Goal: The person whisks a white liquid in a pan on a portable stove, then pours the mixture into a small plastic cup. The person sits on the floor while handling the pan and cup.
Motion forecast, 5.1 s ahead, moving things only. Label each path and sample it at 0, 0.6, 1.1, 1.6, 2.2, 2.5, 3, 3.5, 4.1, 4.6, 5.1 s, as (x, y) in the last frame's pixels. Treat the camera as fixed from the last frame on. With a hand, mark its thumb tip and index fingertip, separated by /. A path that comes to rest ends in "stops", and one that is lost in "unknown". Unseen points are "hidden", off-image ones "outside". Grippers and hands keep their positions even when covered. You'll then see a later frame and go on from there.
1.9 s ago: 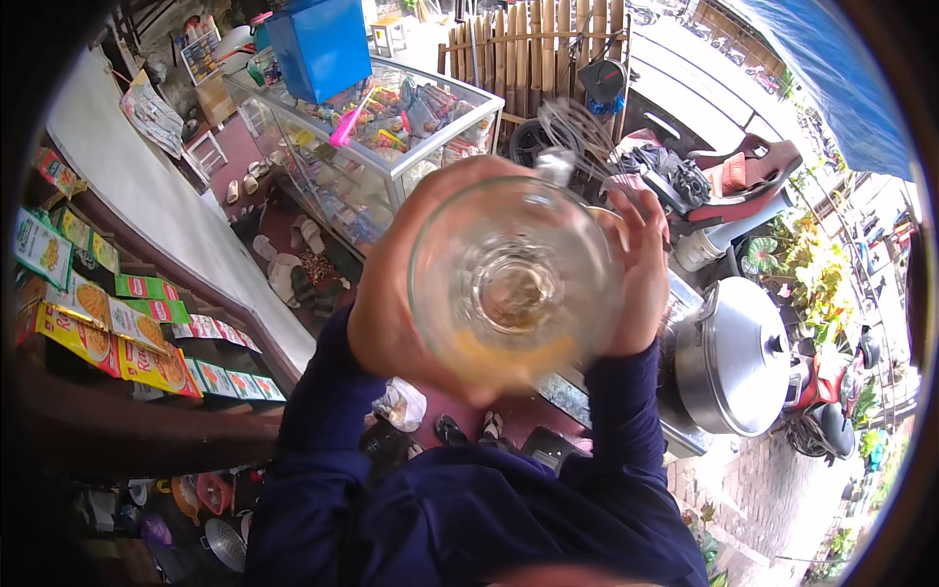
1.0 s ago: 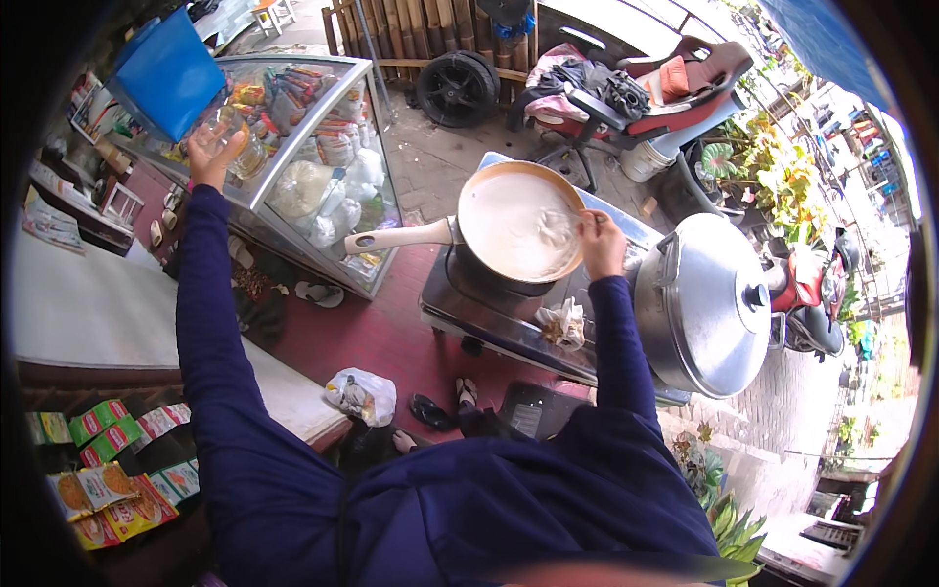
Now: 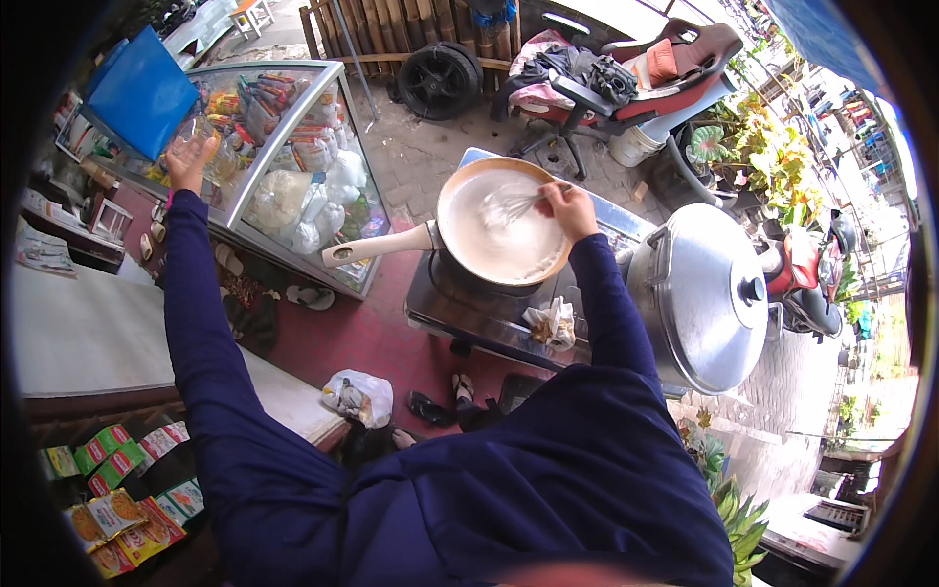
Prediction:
metal wire whisk: (521, 205) (504, 196) (529, 199) (522, 199) (548, 245) (529, 223) (561, 221) (552, 244) (521, 208) (523, 196) (554, 230)
left hand: (212, 141)/(179, 137) (327, 284)/(299, 262) (396, 438)/(382, 424) (397, 444)/(387, 433) (363, 350)/(348, 323) (368, 262)/(348, 216) (378, 263)/(374, 244) stops
right hand: (551, 187)/(543, 198) (534, 172)/(525, 178) (534, 159)/(536, 161) (536, 174)/(535, 175) (574, 220)/(573, 228) (552, 210)/(546, 217) (590, 211)/(584, 218) (579, 213)/(578, 221) (544, 183)/(540, 194) (550, 173)/(544, 178) (578, 203)/(575, 208)

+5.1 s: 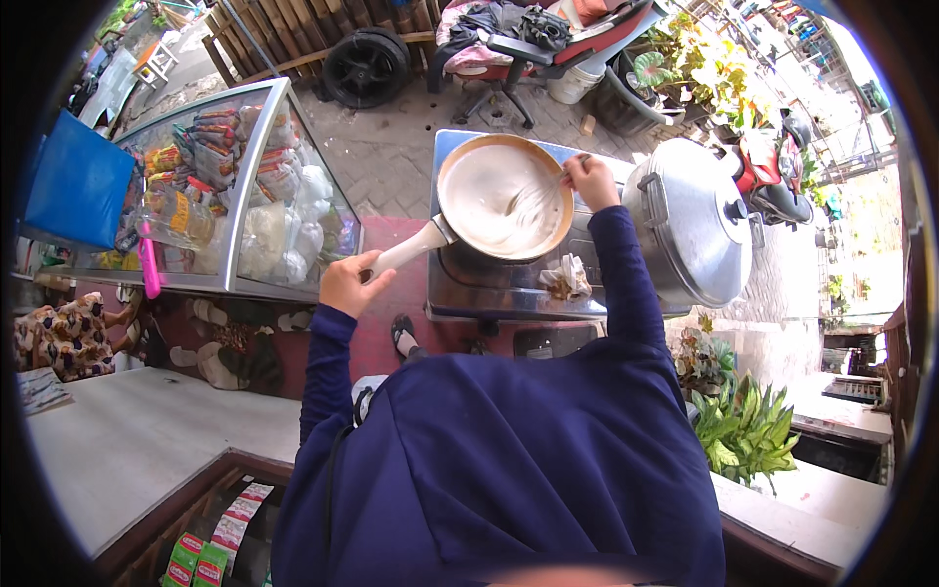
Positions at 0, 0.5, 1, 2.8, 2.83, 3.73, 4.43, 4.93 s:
metal wire whisk: (543, 192) (533, 191) (501, 170) (511, 214) (516, 213) (544, 196) (536, 186) (525, 207)
right hand: (561, 162)/(558, 167) (549, 161)/(548, 166) (525, 151)/(520, 158) (536, 204)/(533, 203) (541, 201)/(539, 201) (559, 184)/(562, 184) (550, 191)/(556, 190) (543, 193)/(549, 190)

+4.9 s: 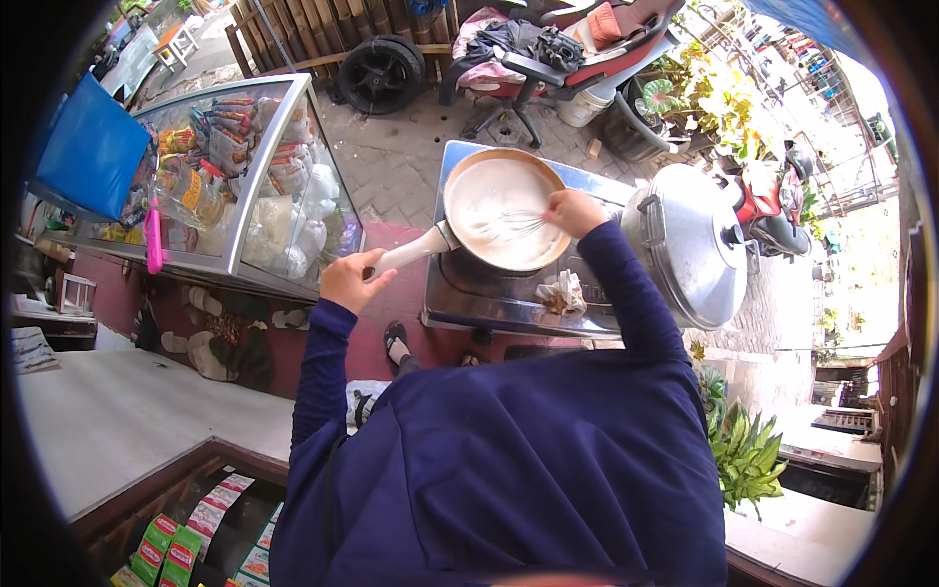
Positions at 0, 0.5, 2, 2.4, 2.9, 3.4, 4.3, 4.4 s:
metal wire whisk: (527, 222) (529, 179) (517, 213) (557, 212) (537, 187) (501, 167) (535, 190) (525, 186)
left hand: (394, 273)/(381, 252) (395, 274)/(381, 252) (394, 274)/(382, 253) (394, 274)/(383, 253) (403, 271)/(380, 239) (392, 418)/(370, 414) (416, 421)/(401, 415) (410, 417)/(398, 409)
right hand: (545, 208)/(551, 206) (537, 179)/(543, 175) (538, 202)/(546, 198) (575, 208)/(580, 205) (558, 184)/(564, 181) (521, 170)/(525, 156) (549, 182)/(557, 175) (542, 185)/(548, 177)

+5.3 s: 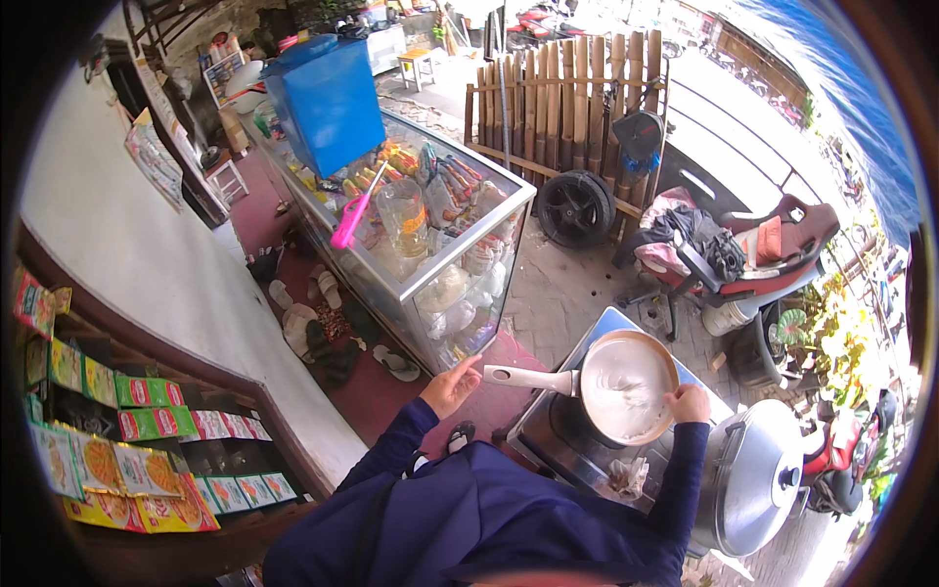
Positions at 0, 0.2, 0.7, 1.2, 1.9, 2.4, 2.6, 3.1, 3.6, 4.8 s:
metal wire whisk: (648, 396) (628, 388) (658, 402) (622, 395) (614, 381) (657, 416) (621, 398) (657, 391) (617, 402) (649, 388)
left hand: (478, 383)/(478, 359) (498, 376)/(500, 354) (511, 385)/(513, 368) stops
right hand: (660, 397)/(669, 399) (651, 401)/(658, 403) (666, 399)/(678, 404) (650, 398)/(659, 400) (631, 379)/(639, 378) (680, 408)/(682, 410) (636, 402)/(642, 406) (662, 401)/(668, 404) (642, 407)/(649, 408) (654, 401)/(661, 405)

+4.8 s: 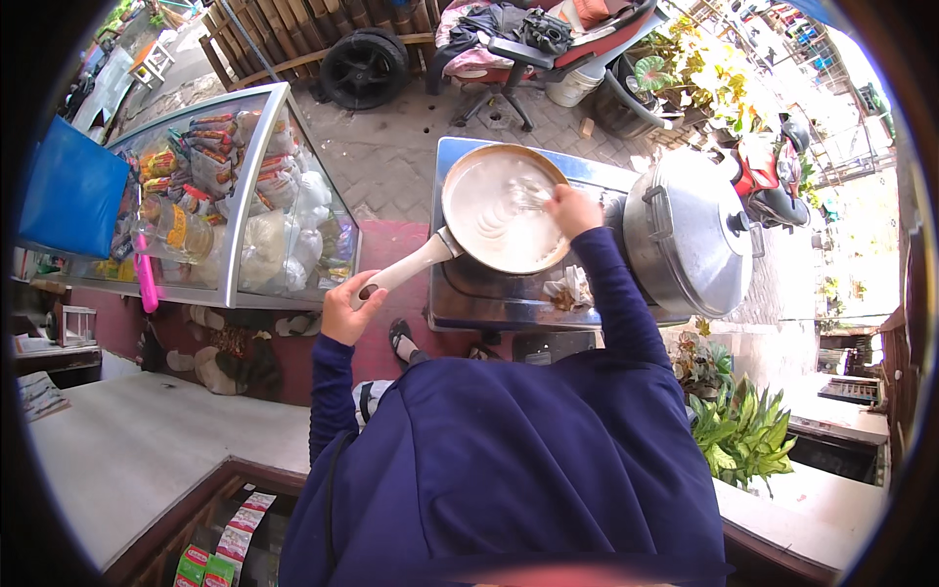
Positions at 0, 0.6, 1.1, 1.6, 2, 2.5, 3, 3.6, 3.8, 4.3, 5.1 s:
metal wire whisk: (534, 197) (495, 201) (558, 227) (525, 236) (534, 228) (530, 202) (537, 219) (479, 177) (550, 177) (563, 195) (526, 231)
right hand: (547, 207)/(557, 207) (510, 197)/(516, 191) (576, 210)/(581, 208) (547, 225)/(552, 222) (551, 217)/(557, 215) (556, 210)/(563, 208) (557, 210)/(563, 206) (510, 162)/(509, 161) (575, 163)/(575, 166) (585, 186)/(589, 184) (547, 223)/(552, 219)

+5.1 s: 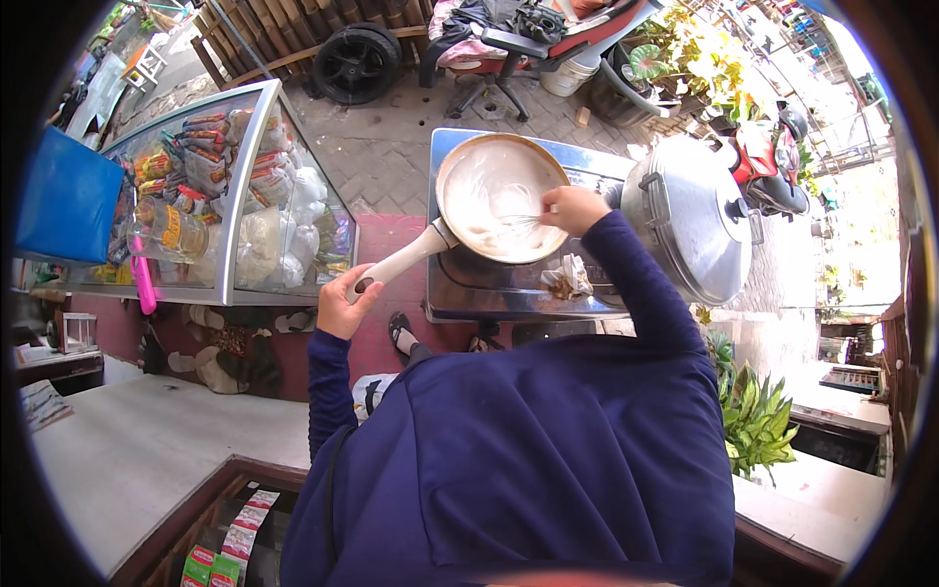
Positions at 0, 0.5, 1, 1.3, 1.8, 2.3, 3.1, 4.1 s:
metal wire whisk: (522, 220) (534, 190) (541, 219) (539, 209) (518, 217) (520, 218) (562, 211) (523, 221)
right hand: (543, 212)/(548, 208) (547, 198)/(556, 195) (557, 212)/(567, 213) (557, 205)/(567, 206) (546, 208)/(556, 205) (531, 201)/(539, 195) (586, 195)/(590, 185) (543, 219)/(558, 215)

